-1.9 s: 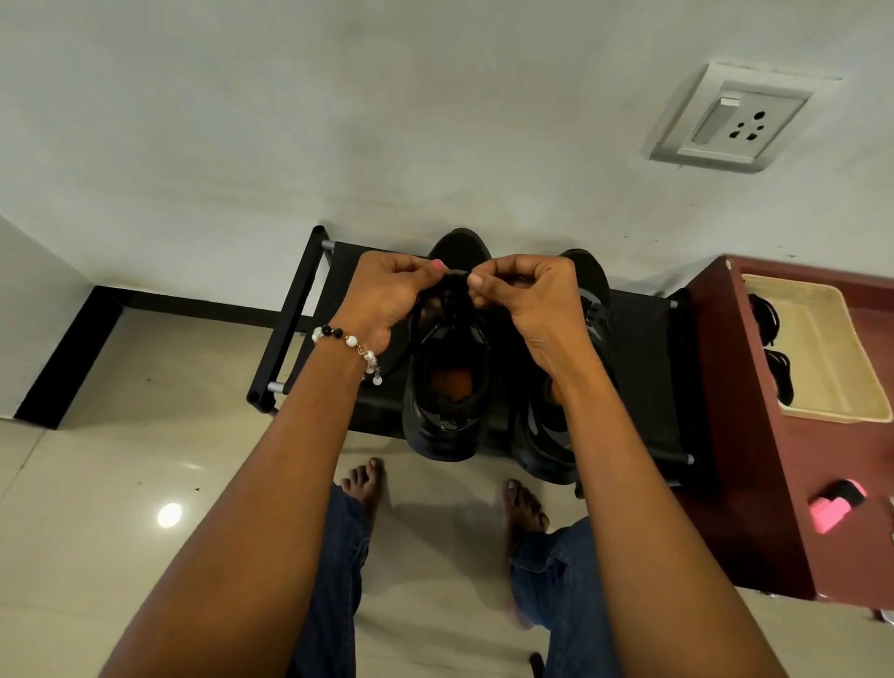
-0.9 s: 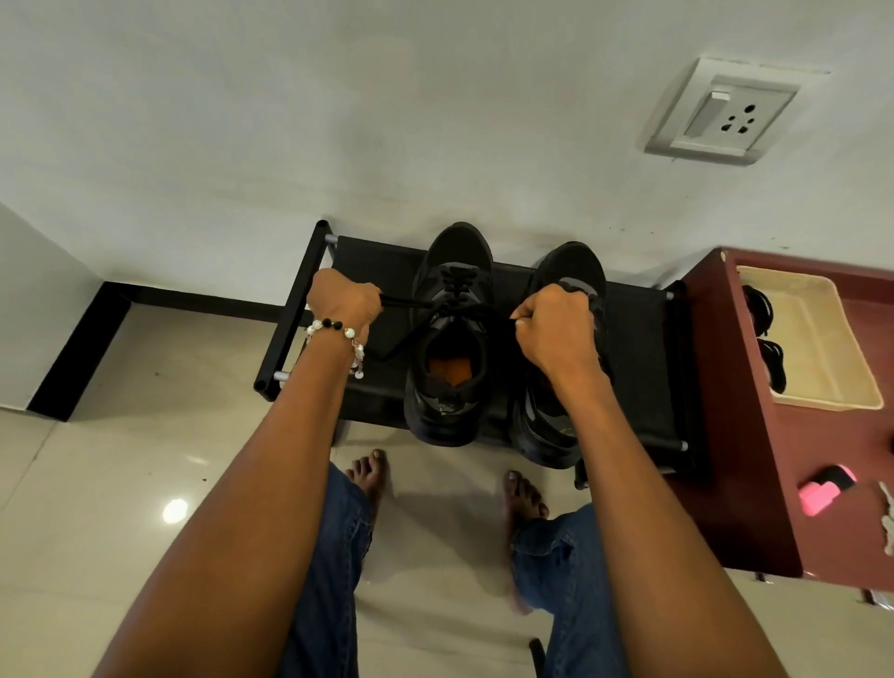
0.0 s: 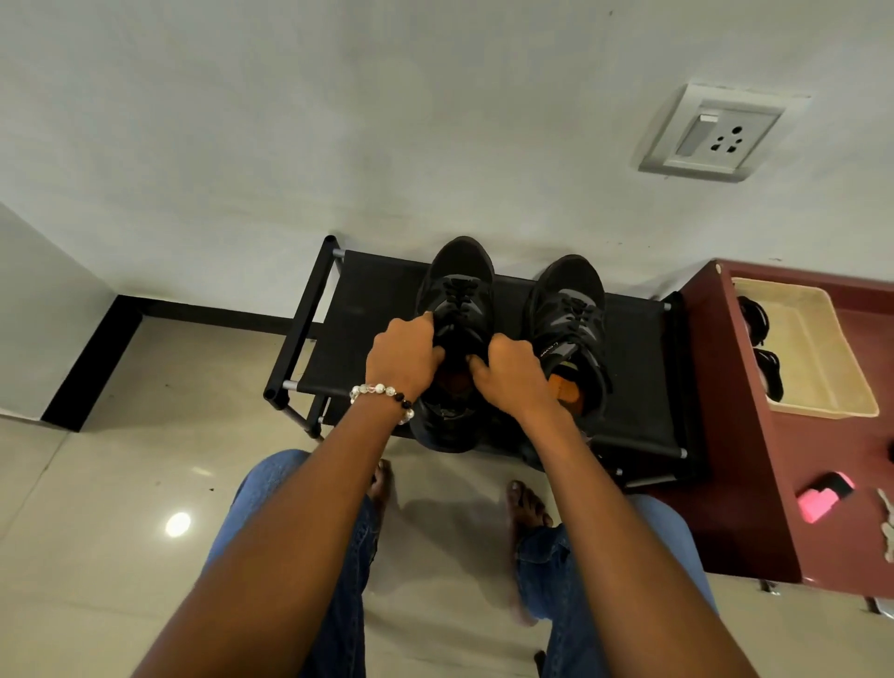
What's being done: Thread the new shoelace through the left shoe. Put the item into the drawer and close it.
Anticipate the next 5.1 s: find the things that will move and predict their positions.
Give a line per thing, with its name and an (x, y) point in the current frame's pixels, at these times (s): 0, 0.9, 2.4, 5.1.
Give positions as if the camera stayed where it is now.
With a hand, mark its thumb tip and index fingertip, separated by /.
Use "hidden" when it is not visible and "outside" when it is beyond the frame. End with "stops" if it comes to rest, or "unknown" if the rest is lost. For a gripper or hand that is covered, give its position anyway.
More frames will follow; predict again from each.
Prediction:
left hand: (439, 343)/(430, 313) (527, 356)/(537, 352) (880, 593)/outside unknown
right hand: (471, 355)/(489, 356) (549, 364)/(547, 370) (883, 646)/outside unknown

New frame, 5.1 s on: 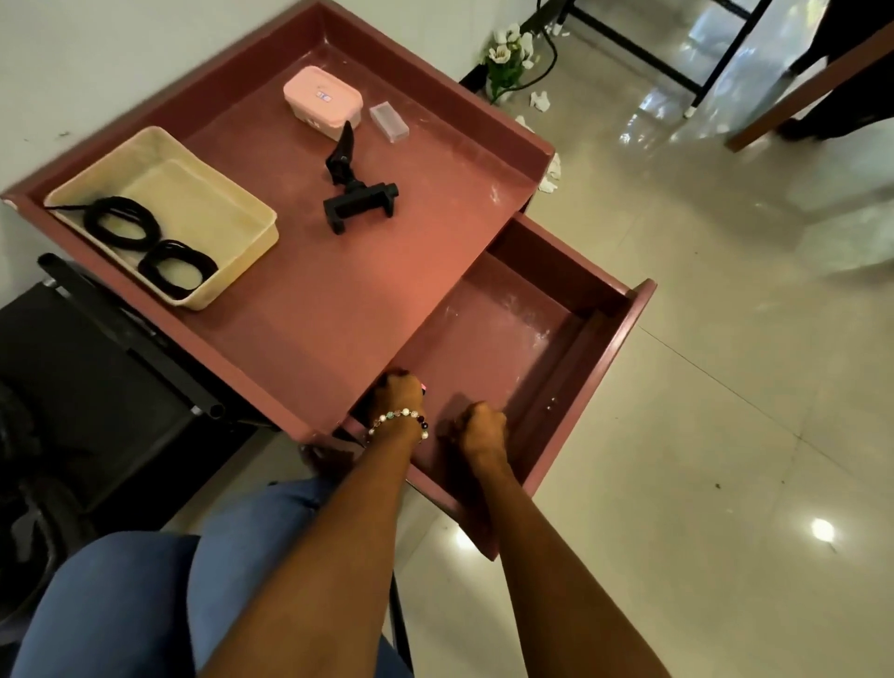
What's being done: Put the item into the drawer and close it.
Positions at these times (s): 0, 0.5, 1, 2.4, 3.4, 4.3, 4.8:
black phone clamp mount: (355, 189) (355, 189) (356, 179) (458, 333) (446, 343) stops
small clear plastic case: (388, 122) (388, 122) (388, 122) (505, 359) (501, 376) stops
pink lidded box: (323, 101) (323, 101) (323, 101) (323, 101) (323, 101) (468, 166) (515, 312)

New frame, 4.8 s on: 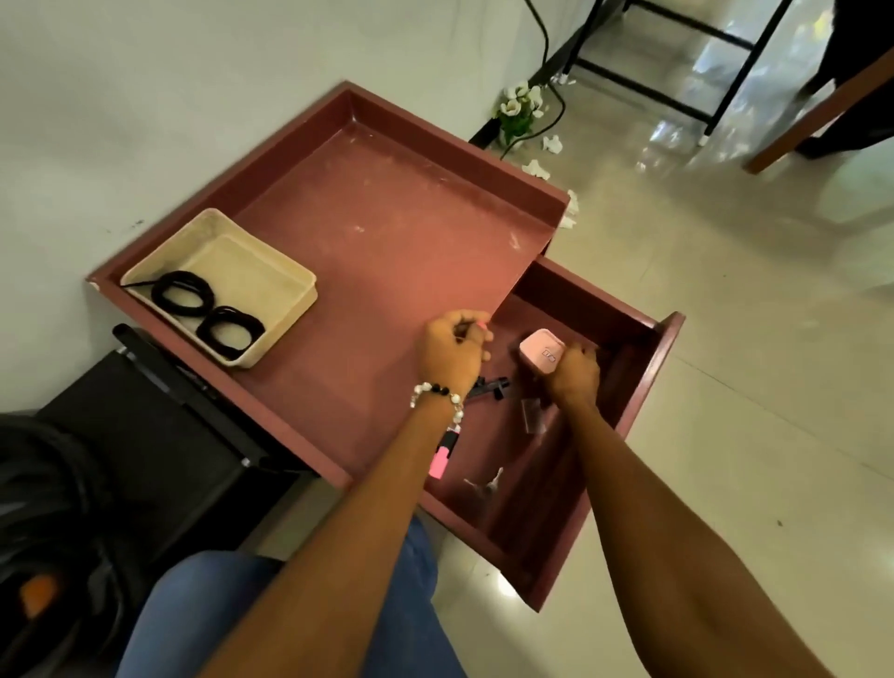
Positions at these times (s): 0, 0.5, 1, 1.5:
reddish-brown drawer: (538, 419) (538, 419) (523, 411) (499, 373)
left hand: (470, 329)/(483, 323) (497, 375)/(505, 363) (600, 502)/(553, 416) (507, 432)/(432, 349)
right hand: (540, 374)/(567, 355) (594, 349)/(602, 338) (620, 421)/(613, 426) (518, 337)/(518, 369)

